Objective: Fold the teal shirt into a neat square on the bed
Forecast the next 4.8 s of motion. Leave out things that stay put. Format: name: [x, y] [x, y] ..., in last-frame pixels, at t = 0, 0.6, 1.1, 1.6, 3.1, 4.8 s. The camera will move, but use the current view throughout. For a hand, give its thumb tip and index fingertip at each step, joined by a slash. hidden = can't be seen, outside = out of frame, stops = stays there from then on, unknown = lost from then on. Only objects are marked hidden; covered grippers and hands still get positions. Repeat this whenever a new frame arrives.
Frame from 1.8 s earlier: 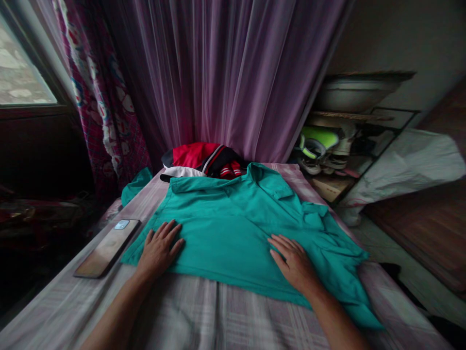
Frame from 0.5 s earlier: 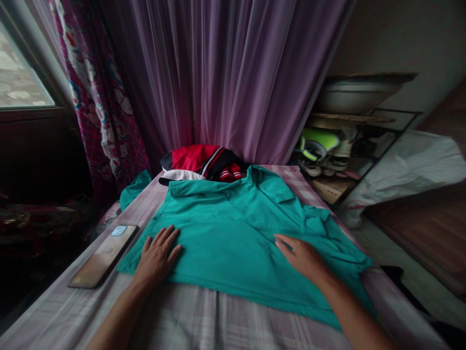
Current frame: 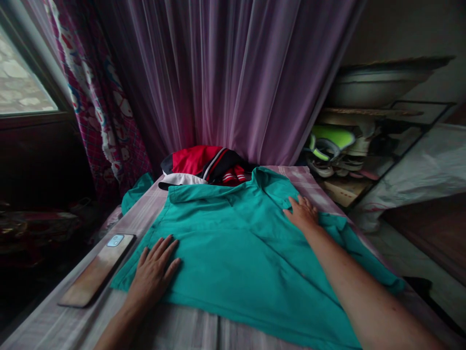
teal long-sleeved shirt: [248, 248] [253, 257] [247, 254] [253, 254] [242, 255] [246, 251]
left hand: [177, 259]/[179, 241] [174, 256]/[178, 240] [173, 241]/[173, 228] [172, 207]/[180, 195] [183, 196]/[183, 194] unknown
right hand: [286, 208]/[288, 199] [296, 216]/[289, 218] [290, 212]/[292, 216] [292, 225]/[291, 229] [309, 219]/[307, 210] [318, 212]/[318, 210]

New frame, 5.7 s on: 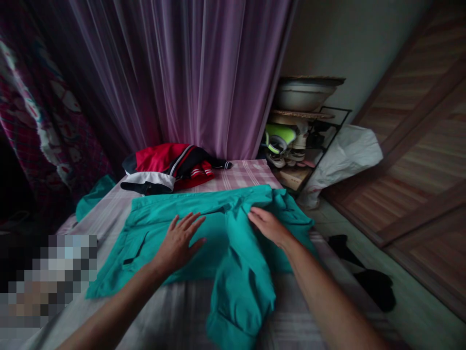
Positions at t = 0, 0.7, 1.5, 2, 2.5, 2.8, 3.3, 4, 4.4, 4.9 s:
left hand: [201, 236]/[203, 217] [214, 287]/[213, 290] [145, 223]/[157, 218] [140, 226]/[124, 208] unknown
right hand: [245, 214]/[241, 215] [228, 205]/[224, 198] [248, 209]/[242, 206] [242, 202]/[238, 194] [245, 187]/[248, 179] [253, 193]/[255, 194] [254, 195]/[254, 193] [257, 187]/[257, 189] [255, 187]/[252, 185] [227, 217]/[225, 208]

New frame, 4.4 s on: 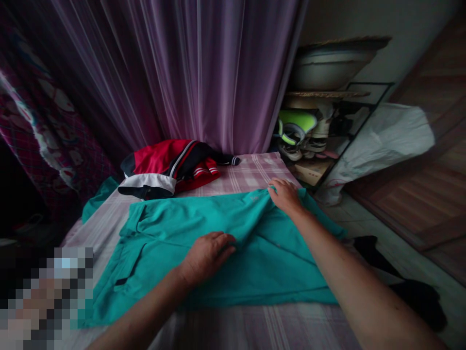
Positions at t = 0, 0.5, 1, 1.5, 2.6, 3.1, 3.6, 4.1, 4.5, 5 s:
left hand: [233, 246]/[236, 241] [185, 229]/[182, 214] [176, 216]/[175, 203] [178, 216]/[175, 203] [190, 210]/[187, 203] [186, 214]/[182, 202] [174, 213]/[165, 202] [174, 214]/[164, 202] [157, 205]/[157, 198] [158, 212]/[156, 202]
right hand: [268, 188]/[265, 184] [236, 225]/[233, 213] [254, 204]/[253, 195] [210, 208]/[210, 200] [219, 217]/[224, 207] unknown

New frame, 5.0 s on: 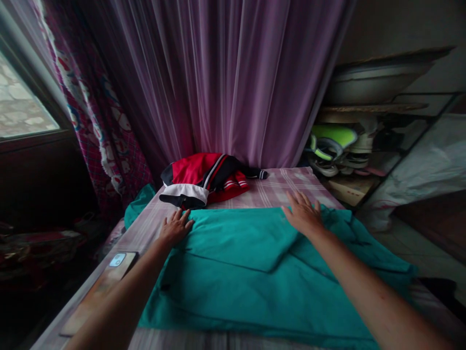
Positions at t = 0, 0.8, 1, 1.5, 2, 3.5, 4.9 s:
left hand: [192, 220]/[189, 210] [186, 217]/[181, 209] [202, 227]/[193, 214] [202, 228]/[195, 213] [201, 228]/[195, 213] [202, 228]/[195, 213] [169, 249]/[169, 235]
right hand: [285, 205]/[287, 194] [256, 235]/[256, 223] [256, 236]/[256, 224] [253, 228]/[254, 218] [285, 212]/[286, 203] [254, 239]/[251, 225] [263, 257]/[260, 239]

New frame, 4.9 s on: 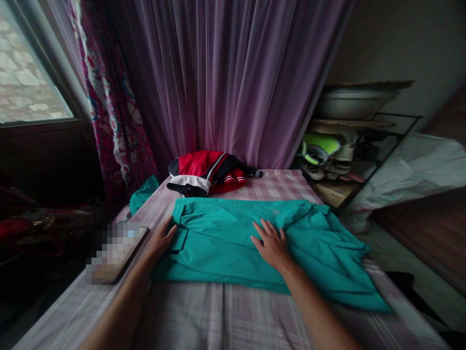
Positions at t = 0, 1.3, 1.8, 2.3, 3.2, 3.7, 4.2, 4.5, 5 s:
left hand: [176, 226]/[175, 217] [177, 231]/[178, 220] [176, 231]/[177, 220] [175, 230]/[179, 220] [174, 231]/[180, 219] [173, 231]/[179, 219] [176, 228]/[178, 219] [176, 225]/[178, 221] [171, 228]/[177, 226]

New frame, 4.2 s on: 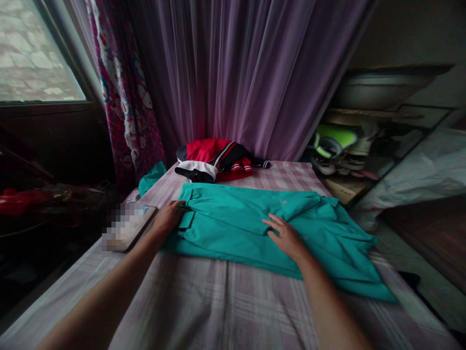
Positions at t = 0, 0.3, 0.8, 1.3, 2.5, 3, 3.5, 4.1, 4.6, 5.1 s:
teal long-sleeved shirt: [264, 227] [266, 225] [266, 227] [263, 226] [263, 226] [263, 226] [263, 226] [263, 226] [273, 231] hidden
left hand: [183, 209]/[185, 202] [183, 206]/[185, 203] [178, 208]/[184, 208] [210, 198]/[211, 192] [215, 205]/[208, 194] [216, 205]/[209, 194] [211, 201]/[212, 194] [182, 202]/[173, 213] [186, 204]/[177, 207] unknown
right hand: [270, 230]/[262, 221] [269, 225]/[261, 222] [271, 228]/[262, 225] [277, 231]/[261, 224] [273, 199]/[274, 194] [255, 209]/[255, 200] [247, 223]/[246, 212] [258, 228]/[253, 223] [277, 233]/[268, 227] [287, 230]/[277, 223]

